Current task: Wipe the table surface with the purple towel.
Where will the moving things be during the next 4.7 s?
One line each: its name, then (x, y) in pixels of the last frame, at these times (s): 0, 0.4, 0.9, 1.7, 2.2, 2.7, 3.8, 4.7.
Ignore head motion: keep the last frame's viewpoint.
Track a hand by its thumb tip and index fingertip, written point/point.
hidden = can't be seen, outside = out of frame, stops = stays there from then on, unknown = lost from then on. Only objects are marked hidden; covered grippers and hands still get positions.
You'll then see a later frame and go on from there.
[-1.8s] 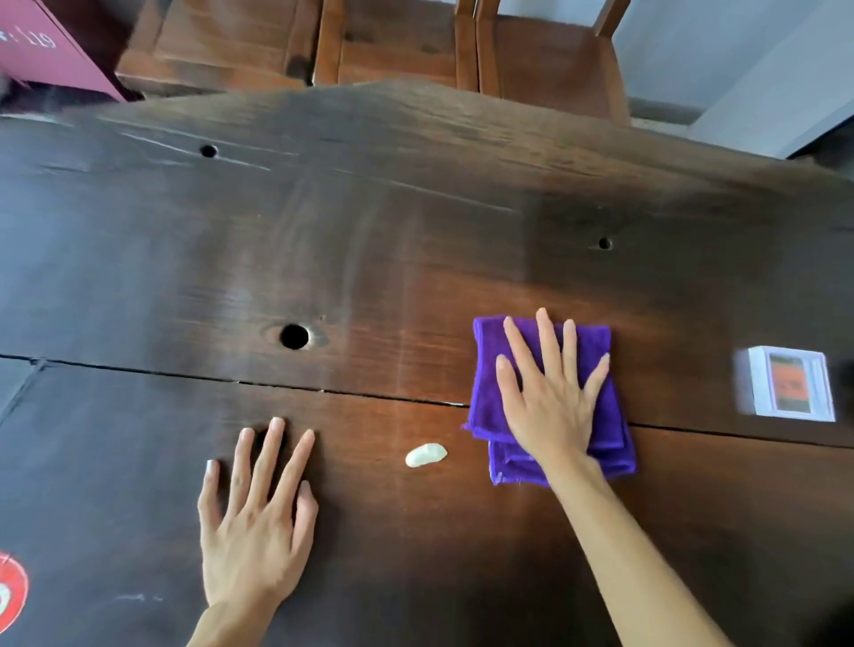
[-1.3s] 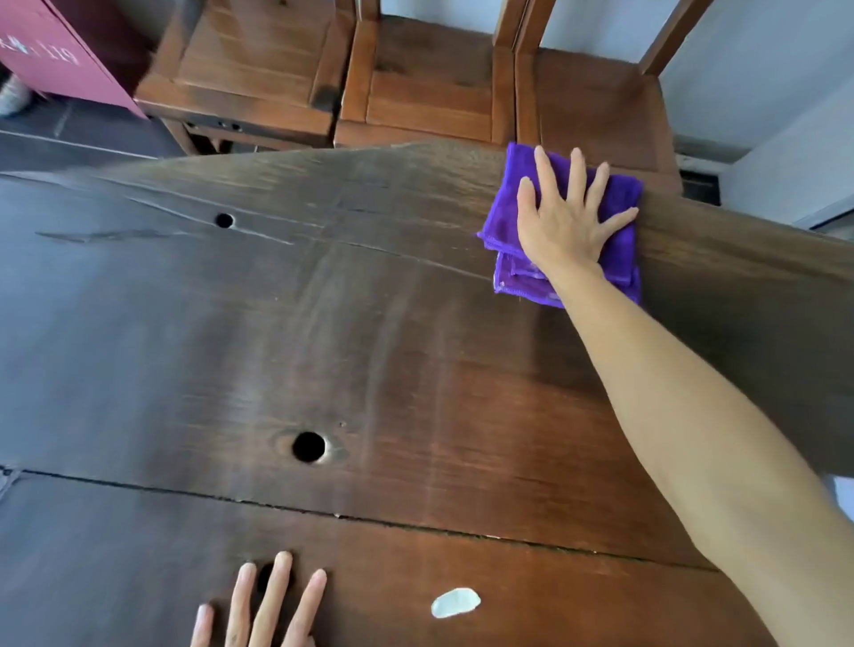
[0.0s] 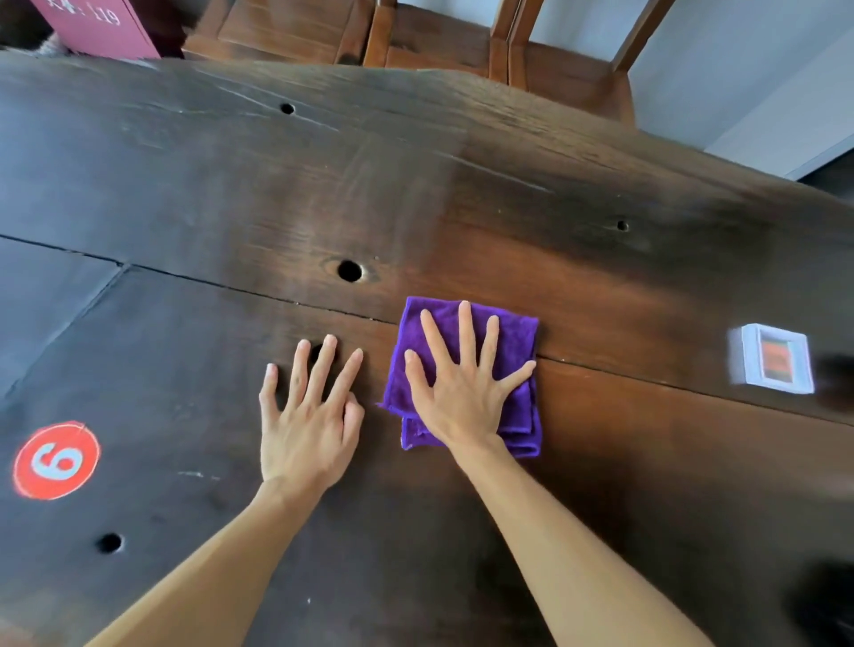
purple towel: (466, 378) (455, 586) outside (459, 440) (470, 275) (474, 144) (439, 320) outside
left hand: (344, 401)/(348, 357) (326, 436)/(332, 387) (322, 454)/(326, 402) (317, 449)/(322, 400) (254, 366)/(266, 323) (242, 362)/(262, 322) (247, 368)/(269, 327) (235, 394)/(246, 347)
right hand: (412, 351)/(431, 309) (386, 578)/(404, 517) outside (417, 398)/(427, 356) (433, 236)/(439, 206) (442, 104)/(452, 83) (392, 291)/(409, 255) outside

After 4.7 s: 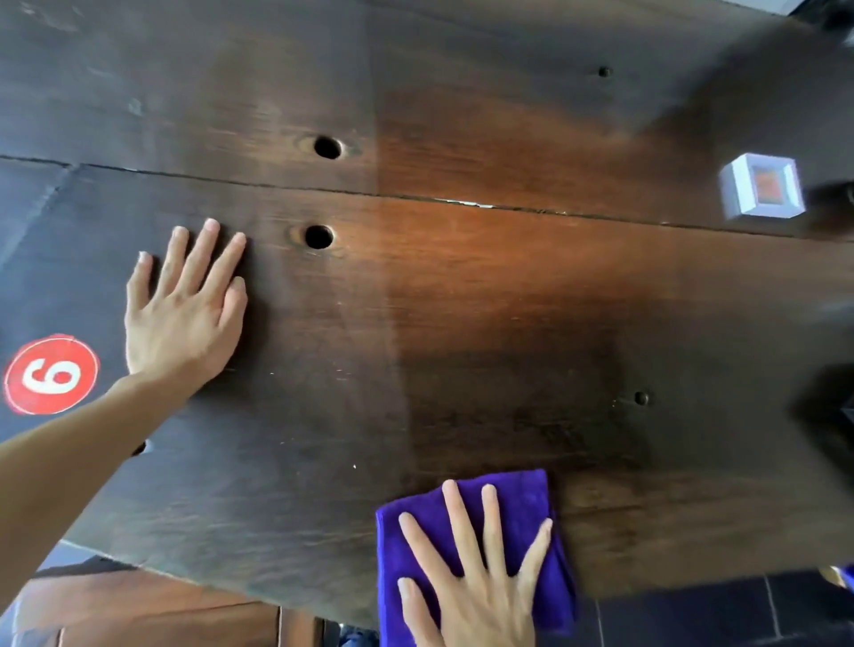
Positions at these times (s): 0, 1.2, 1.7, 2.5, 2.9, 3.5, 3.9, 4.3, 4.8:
purple towel: (472, 564) outside outside (334, 348) (469, 557) (298, 471) (165, 185) (123, 1) outside
left hand: (231, 280)/(232, 235) (126, 275)/(137, 234) (132, 283)/(144, 237) (139, 282)/(148, 238) (130, 282)/(146, 240) outside outside outside outside
right hand: (402, 598)/(401, 510) outside outside (262, 367)/(255, 309) (399, 609)/(390, 531) (216, 485)/(189, 437) (74, 179)/(59, 141) outside outside

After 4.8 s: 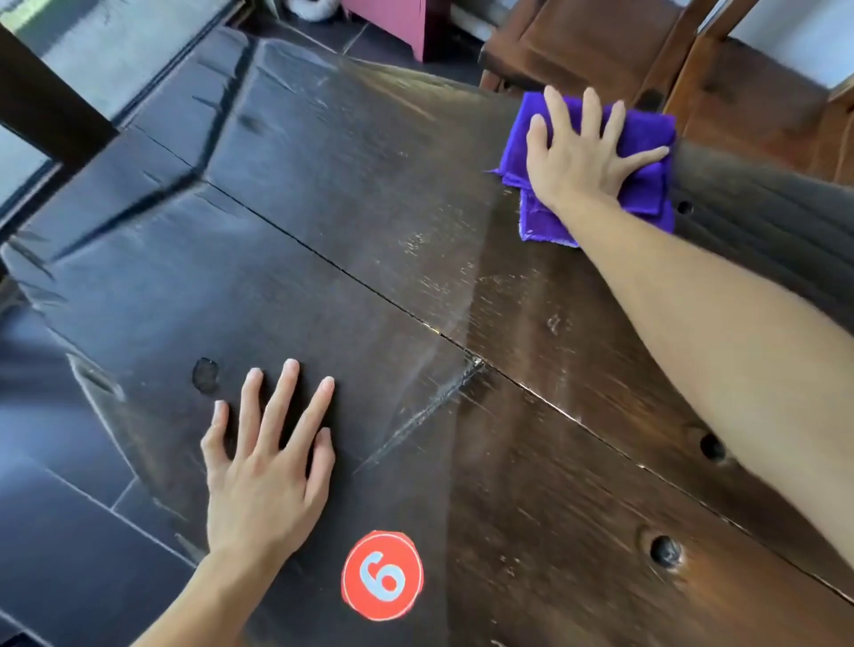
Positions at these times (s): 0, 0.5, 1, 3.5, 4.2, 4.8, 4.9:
purple towel: (587, 169) (485, 404) outside outside outside outside outside
left hand: (316, 435)/(315, 383) (319, 437)/(320, 383) (243, 428)/(240, 377) (255, 494)/(233, 437) outside outside outside
right hand: (543, 118)/(554, 93) (419, 370)/(429, 319) outside outside outside outside outside

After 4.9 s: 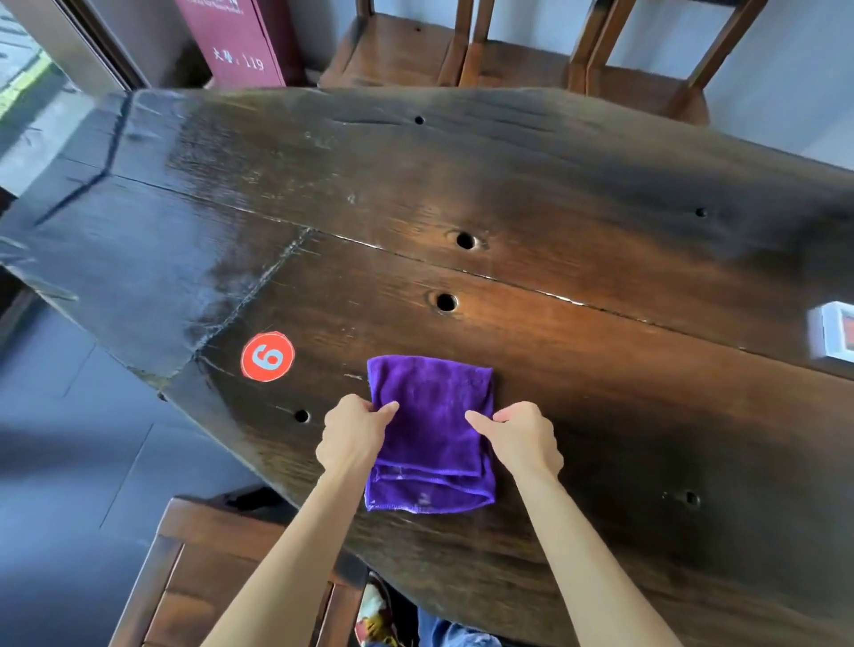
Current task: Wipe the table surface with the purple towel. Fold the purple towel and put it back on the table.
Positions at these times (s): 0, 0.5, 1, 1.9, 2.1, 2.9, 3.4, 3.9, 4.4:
purple towel: (430, 432) (430, 432) (426, 435) (714, 470) outside outside (829, 224) (821, 236) (822, 237)
left hand: (394, 401)/(381, 422) (390, 406)/(374, 427) (394, 416)/(393, 422) (672, 442)/(657, 422) (844, 424)/(810, 403) outside (814, 200)/(812, 190) (777, 240)/(749, 232) outside
right hand: (469, 410)/(493, 433) (473, 415)/(484, 418) (464, 422)/(473, 416) (823, 467)/(802, 428) outside outside outside outside outside

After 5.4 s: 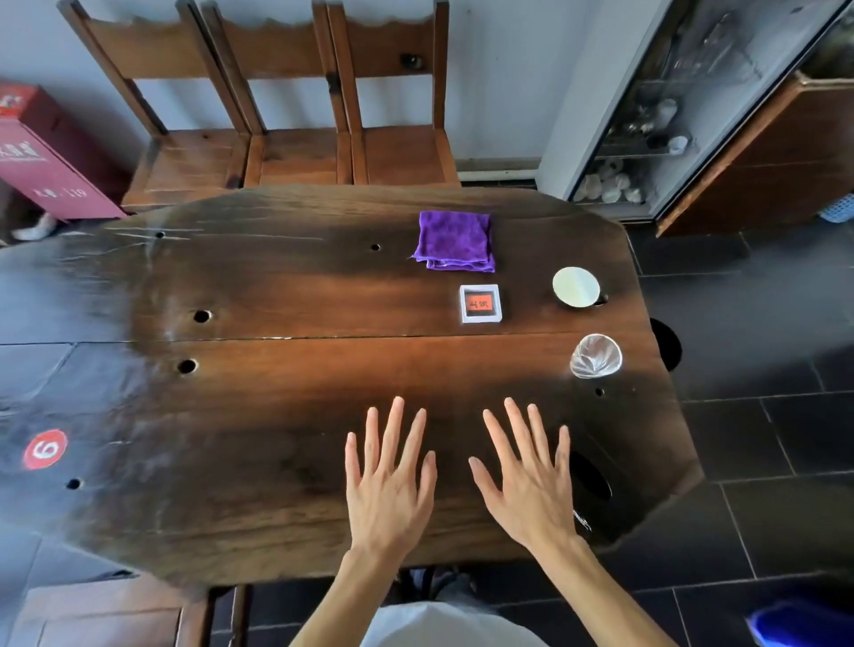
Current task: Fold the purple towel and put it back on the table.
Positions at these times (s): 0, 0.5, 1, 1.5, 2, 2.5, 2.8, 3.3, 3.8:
black tissue box: (584, 483) (584, 483) (584, 483) (584, 483) (584, 483) (586, 476) (588, 476) (587, 459) (577, 451)
left hand: (429, 453)/(418, 410) (436, 543)/(434, 487) (520, 543)/(510, 490) (568, 472)/(546, 432) (574, 454)/(560, 411) (568, 456)/(560, 413) (567, 463)/(538, 423) (566, 457)/(529, 429) (556, 447)/(519, 421)
right hand: (477, 461)/(493, 414) (499, 567)/(530, 512) (618, 564)/(644, 508) (653, 520)/(673, 484) (617, 497)/(656, 492) (613, 493)/(655, 488) (620, 483)/(664, 466) (620, 460)/(641, 433) (610, 452)/(629, 426)

